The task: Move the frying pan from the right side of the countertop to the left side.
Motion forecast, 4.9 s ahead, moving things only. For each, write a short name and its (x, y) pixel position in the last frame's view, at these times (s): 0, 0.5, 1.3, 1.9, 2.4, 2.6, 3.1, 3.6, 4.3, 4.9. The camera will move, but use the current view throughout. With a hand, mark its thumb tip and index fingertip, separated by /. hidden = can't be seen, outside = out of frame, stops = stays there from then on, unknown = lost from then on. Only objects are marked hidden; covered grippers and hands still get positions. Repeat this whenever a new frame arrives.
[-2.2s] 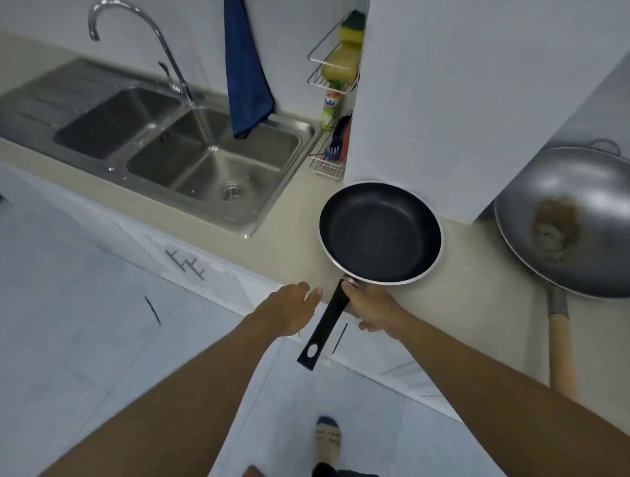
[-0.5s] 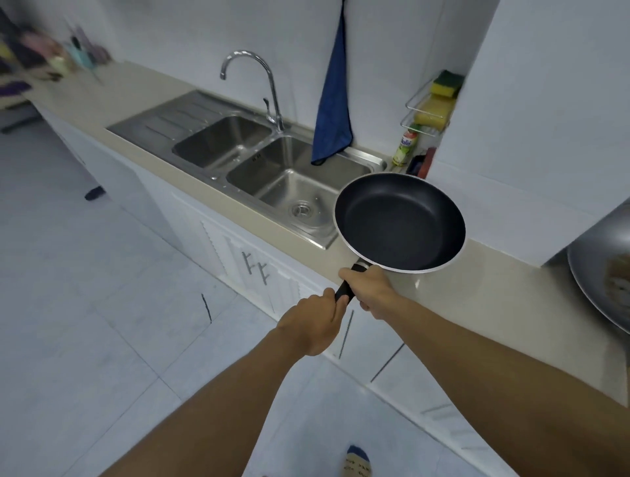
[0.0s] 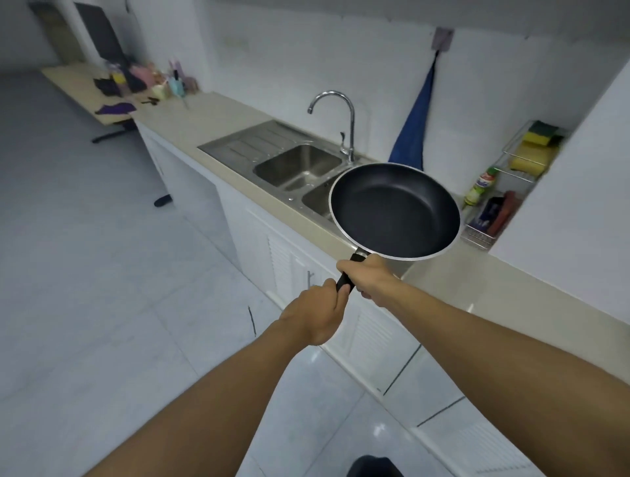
black frying pan: (395, 211) (315, 158) (232, 112) (195, 90) (175, 76) (166, 73) (154, 68) (165, 70) (176, 77) (183, 78)
left hand: (347, 284)/(334, 304) (290, 215)/(283, 235) (216, 155)/(213, 170) (179, 125)/(179, 138) (162, 107)/(161, 118) (151, 102)/(150, 113) (140, 93)/(139, 103) (152, 92)/(148, 99) (157, 97)/(155, 103) (162, 99)/(158, 102)
right hand: (342, 272)/(352, 275) (289, 213)/(295, 218) (220, 156)/(225, 160) (185, 128)/(188, 130) (167, 110)/(170, 113) (157, 105)/(160, 108) (147, 97)/(149, 98) (157, 95)/(159, 97) (165, 98)/(169, 104) (173, 97)/(177, 106)

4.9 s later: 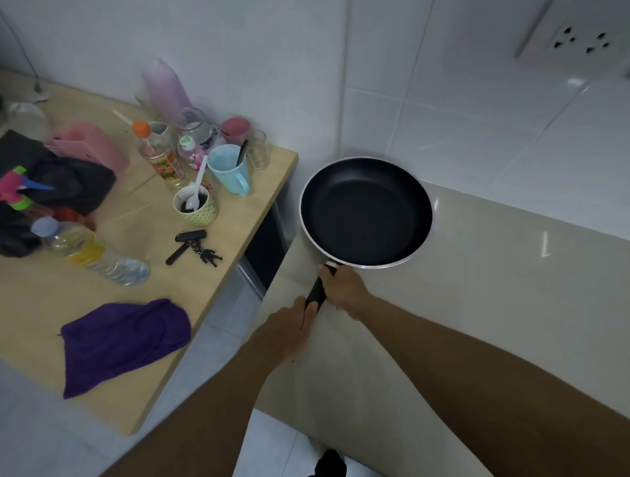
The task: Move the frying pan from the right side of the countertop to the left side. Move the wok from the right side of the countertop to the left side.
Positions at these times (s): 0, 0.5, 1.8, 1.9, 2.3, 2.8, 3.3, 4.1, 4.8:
black frying pan: (365, 212) (362, 201) (409, 232) (409, 232) hidden hidden hidden hidden hidden
left hand: (313, 304)/(307, 319) (309, 287)/(299, 299) outside outside outside unknown
right hand: (320, 263)/(328, 278) (320, 251)/(325, 273) outside outside unknown

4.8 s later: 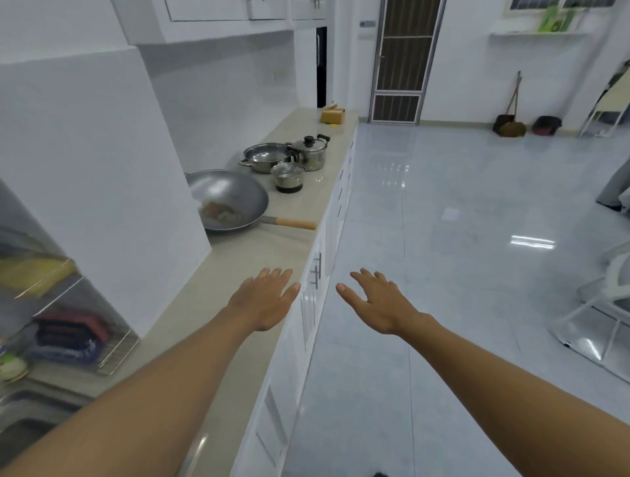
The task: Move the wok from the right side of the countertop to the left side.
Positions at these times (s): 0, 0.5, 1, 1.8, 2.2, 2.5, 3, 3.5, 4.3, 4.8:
steel wok with wooden handle: (224, 201) (224, 201) (224, 201) (224, 201) (227, 194) (230, 191) (231, 192) (240, 176) (268, 175) (233, 231)
left hand: (295, 283)/(289, 267) (315, 224)/(304, 219) (286, 195)/(277, 203) (272, 210)/(264, 223) (288, 216)/(291, 230) (290, 218)/(295, 228) (290, 225)/(290, 231) (284, 209)/(290, 220) (338, 241)/(335, 247) (385, 316)/(356, 304)
right hand: (342, 285)/(353, 271) (348, 220)/(351, 218) (314, 185)/(318, 188) (275, 197)/(273, 203) (264, 215)/(272, 223) (261, 222)/(269, 227) (263, 225)/(264, 229) (263, 211)/(265, 217) (300, 225)/(303, 230) (311, 290)/(318, 292)

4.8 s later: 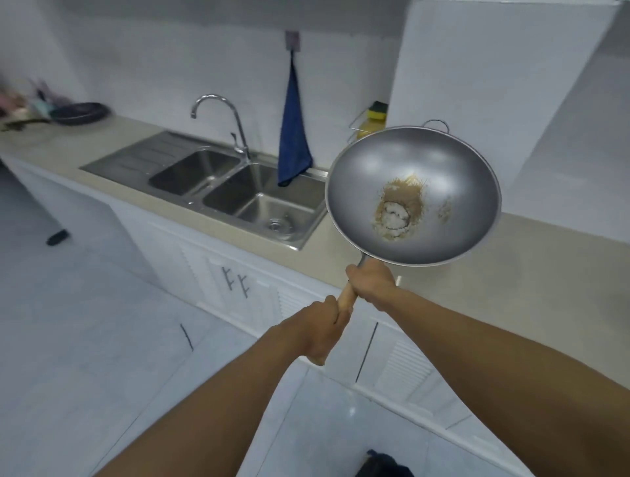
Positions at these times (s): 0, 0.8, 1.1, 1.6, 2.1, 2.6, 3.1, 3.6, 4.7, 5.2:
steel wok with wooden handle: (413, 196) (256, 151) (210, 140) (143, 133) (107, 119) (79, 107) (53, 103) (60, 101) (67, 108) (75, 106)
left hand: (318, 344)/(336, 312) (224, 252)/(226, 242) (191, 236)/(186, 226) (107, 232)/(118, 207) (77, 199)/(84, 178) (47, 173)/(62, 150) (5, 165)/(25, 149) (6, 150)/(19, 142) (17, 129)/(9, 135) (14, 120)/(14, 126)
right hand: (353, 267)/(355, 279) (229, 211)/(236, 219) (193, 199)/(201, 208) (125, 186)/(134, 193) (93, 164)/(100, 169) (67, 146)/(77, 152) (33, 138)/(41, 142) (36, 130)/(48, 138) (39, 129)/(37, 132) (38, 120)/(46, 128)

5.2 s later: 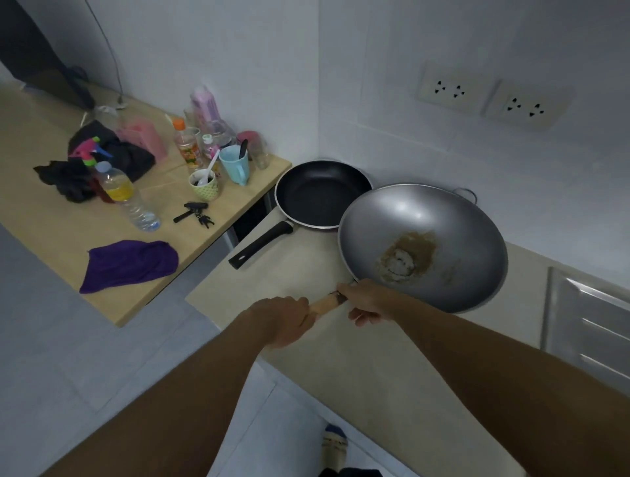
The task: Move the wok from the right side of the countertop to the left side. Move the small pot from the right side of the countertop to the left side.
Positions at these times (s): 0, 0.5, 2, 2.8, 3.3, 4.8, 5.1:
steel wok with wooden handle: (422, 248) (425, 245) (410, 251) (410, 251) (410, 251) hidden hidden
left hand: (314, 313)/(299, 315) (288, 249)/(281, 244) (313, 199)/(319, 189) (526, 323)/(539, 300) outside unknown
right hand: (339, 284)/(347, 297) (335, 261)/(330, 250) (341, 208)/(360, 207) (575, 381)/(603, 382) outside unknown

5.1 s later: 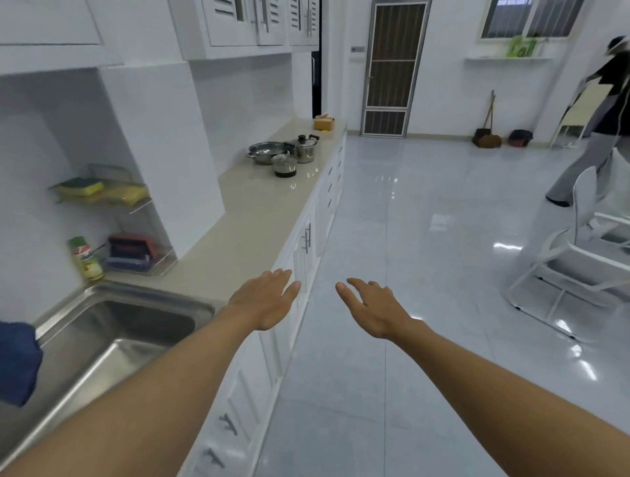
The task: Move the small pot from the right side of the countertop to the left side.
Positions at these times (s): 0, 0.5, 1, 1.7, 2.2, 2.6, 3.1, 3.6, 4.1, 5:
small steel pot with glass lid: (285, 165) (285, 165) (285, 165) (285, 165) (285, 165) (285, 165) (284, 165) (279, 162) (264, 156) (228, 194)
left hand: (297, 283)/(290, 272) (318, 205)/(312, 203) (330, 168)/(322, 167) (306, 144)/(301, 149) (291, 145)/(288, 149) (283, 149)/(280, 152) (277, 158)/(273, 157) (272, 155)/(267, 153) (258, 147)/(251, 146) (225, 182)/(208, 182)
right hand: (341, 285)/(349, 279) (347, 207)/(353, 212) (352, 165)/(352, 175) (326, 139)/(328, 148) (306, 140)/(308, 144) (296, 147)/(296, 150) (288, 154)/(285, 154) (283, 152)/(279, 151) (267, 145)/(262, 143) (228, 176)/(215, 176)

